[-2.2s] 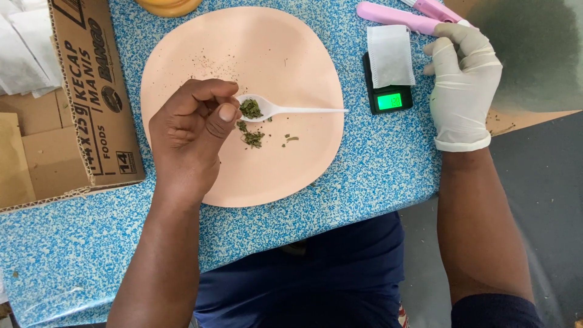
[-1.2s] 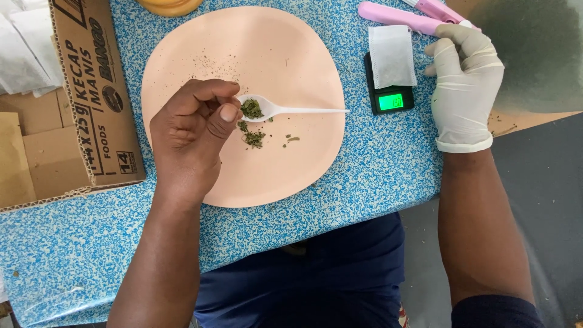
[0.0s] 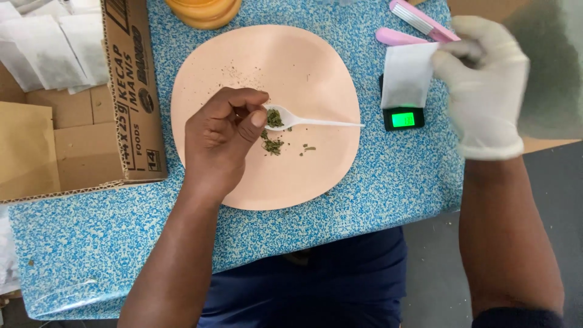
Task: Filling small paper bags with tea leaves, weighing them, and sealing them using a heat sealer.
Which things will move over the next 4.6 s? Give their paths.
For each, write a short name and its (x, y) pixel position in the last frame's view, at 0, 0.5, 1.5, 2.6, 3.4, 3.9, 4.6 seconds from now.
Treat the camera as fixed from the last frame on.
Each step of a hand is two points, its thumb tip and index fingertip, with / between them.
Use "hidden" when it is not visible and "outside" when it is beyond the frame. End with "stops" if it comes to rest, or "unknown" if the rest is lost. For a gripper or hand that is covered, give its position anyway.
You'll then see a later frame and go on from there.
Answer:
white filled tea bag: (407, 76) (295, 87) (239, 90) (236, 97) (244, 111) (245, 111) (234, 107)
pink heat sealer: (425, 32) (425, 32) (423, 34) (300, 67) (283, 84) stops
left hand: (263, 115)/(263, 98) (269, 123)/(259, 78) (232, 96)/(232, 88) (229, 98)/(235, 96) (240, 102)/(244, 100) (240, 101)/(243, 103) (240, 100)/(241, 87)
right hand: (437, 58)/(447, 24) (328, 83)/(340, 34) (427, 45)/(439, 18) (295, 106)/(292, 31) (285, 109)/(284, 67) (290, 100)/(285, 70) (290, 102)/(284, 71)

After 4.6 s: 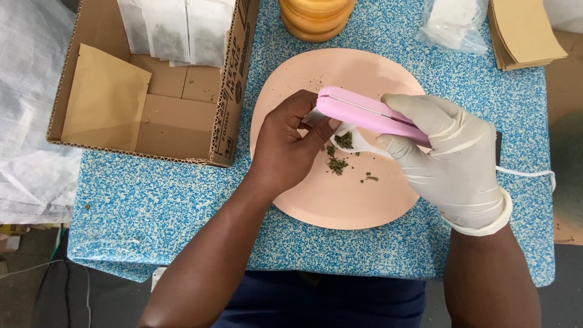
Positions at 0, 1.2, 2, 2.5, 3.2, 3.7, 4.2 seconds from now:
left hand: (337, 117)/(341, 106) (337, 119)/(342, 107) (338, 120)/(343, 110) (338, 120)/(343, 111) (339, 121)/(344, 112) (306, 133)/(325, 95) (303, 75)/(307, 52)
right hand: (381, 132)/(388, 102) (378, 133)/(389, 102) (375, 135)/(388, 102) (375, 136)/(387, 103) (377, 136)/(388, 102) (381, 131)/(390, 106) (395, 129)/(395, 103)

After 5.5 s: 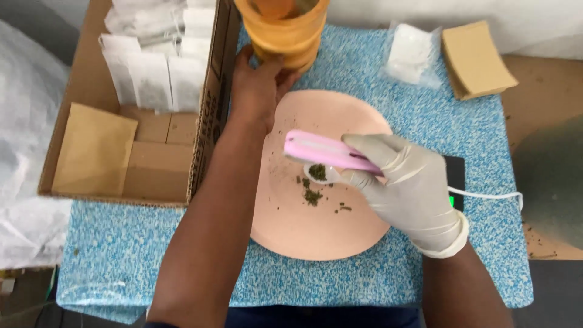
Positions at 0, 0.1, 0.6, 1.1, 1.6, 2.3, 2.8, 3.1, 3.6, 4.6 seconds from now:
white filled tea bag: (305, 159) (306, 162) (308, 156) (302, 153) (305, 152) (307, 154) (303, 162) (302, 165) (289, 159) (271, 226)
pink heat sealer: (337, 153) (337, 154) (345, 146) (341, 142) (344, 140) (344, 140) (340, 144) (339, 146) (358, 132) (423, 117)
orange-yellow ribbed mortar: (283, 32) (285, 32) (281, 45) stops
left hand: (285, 54)/(256, 41) (283, 59)/(256, 42) (268, 108)/(246, 77) (309, 260)/(315, 244) (313, 230)/(316, 212) (297, 160)/(277, 111) (301, 153)/(305, 145) (300, 154)/(303, 151) (284, 160)/(281, 162) (266, 226)/(261, 210)
right hand: (337, 168)/(347, 142) (337, 170)/(347, 142) (353, 159)/(357, 135) (354, 157)/(352, 132) (351, 160)/(354, 130) (352, 157)/(353, 132) (347, 161)/(349, 134) (344, 166)/(345, 136) (356, 152)/(362, 113) (428, 134)/(423, 106)

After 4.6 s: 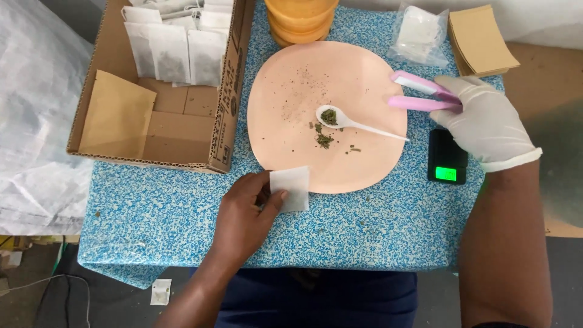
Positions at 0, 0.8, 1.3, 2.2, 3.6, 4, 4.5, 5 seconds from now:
pink heat sealer: (433, 95) (453, 93) (459, 96) stops
brown kraft paper pouch: (482, 38) (482, 38) (479, 41) (487, 43) (335, 122) (323, 93) (334, 80) (322, 77)
left hand: (282, 193)/(278, 180) (280, 191)/(276, 177) (276, 189)/(274, 175) (268, 191)/(260, 171) (333, 125)/(334, 108) (344, 127)/(332, 90) (341, 129)/(337, 100) (319, 125)/(331, 94)
right hand: (438, 109)/(433, 83) (455, 114)/(459, 88) (499, 79)/(489, 60) (502, 75)/(505, 65) (338, 133)/(360, 117) (344, 127)/(362, 126) (342, 123)/(355, 121) (337, 123)/(345, 108)

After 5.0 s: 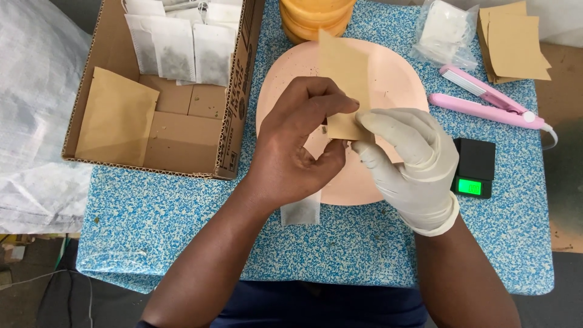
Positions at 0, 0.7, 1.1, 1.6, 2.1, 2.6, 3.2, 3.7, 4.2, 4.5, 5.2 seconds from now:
brown kraft paper pouch: (345, 85) (334, 87) (331, 83) (349, 113) (359, 125) (359, 126) (355, 124) (354, 124) (352, 122) (352, 119) (359, 123)
left hand: (338, 137)/(355, 105) (340, 135)/(350, 113) (345, 131)/(348, 110) (329, 117)/(339, 119) (324, 125)/(343, 109) (334, 135)/(344, 119) (322, 122)/(345, 107) (330, 111)/(352, 95) (308, 101)/(339, 89) (279, 118)/(320, 83) (294, 114)/(336, 77)
right hand: (356, 133)/(368, 119) (375, 127)/(363, 126) (367, 123)/(361, 118) (363, 130)/(367, 125) (379, 129)/(386, 136) (398, 121)/(383, 126) (382, 130)/(369, 141) (409, 148)/(400, 119) (384, 135)/(389, 116) (379, 132)/(367, 142) (363, 132)/(360, 132)

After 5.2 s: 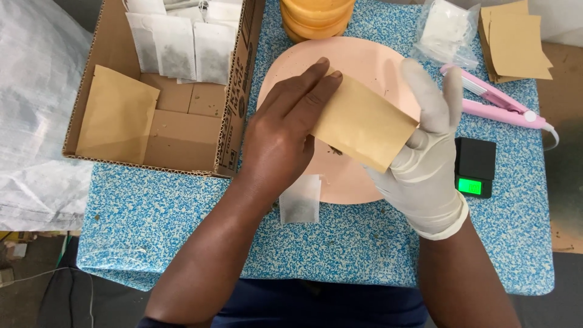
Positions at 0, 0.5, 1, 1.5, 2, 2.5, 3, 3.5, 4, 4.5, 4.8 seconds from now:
white filled tea bag: (300, 199) (300, 199) (300, 199) (300, 199) (300, 199) (300, 199) (300, 199) (298, 202) (414, 97) (392, 99) (386, 95)
brown kraft paper pouch: (358, 121) (354, 120) (353, 121) (359, 143) (344, 134) (300, 121) (301, 124) (307, 126) (321, 114) (324, 116) (327, 118)
left hand: (294, 113)/(334, 75) (295, 112)/(332, 71) (301, 130)/(334, 67) (331, 156)/(385, 94) (328, 149)/(354, 104) (320, 141)/(302, 77) (323, 145)/(297, 80) (320, 146)/(303, 83) (334, 144)/(303, 75) (329, 140)/(305, 74) (327, 141)/(306, 76)
right hand: (362, 131)/(359, 130) (353, 132)/(342, 105) (362, 128)/(337, 106) (373, 141)/(397, 86) (376, 131)/(363, 150) (331, 160)/(324, 149) (314, 189)/(326, 183) (307, 187)/(300, 180) (453, 111)/(464, 84) (432, 97)/(436, 82) (424, 95)/(429, 78)

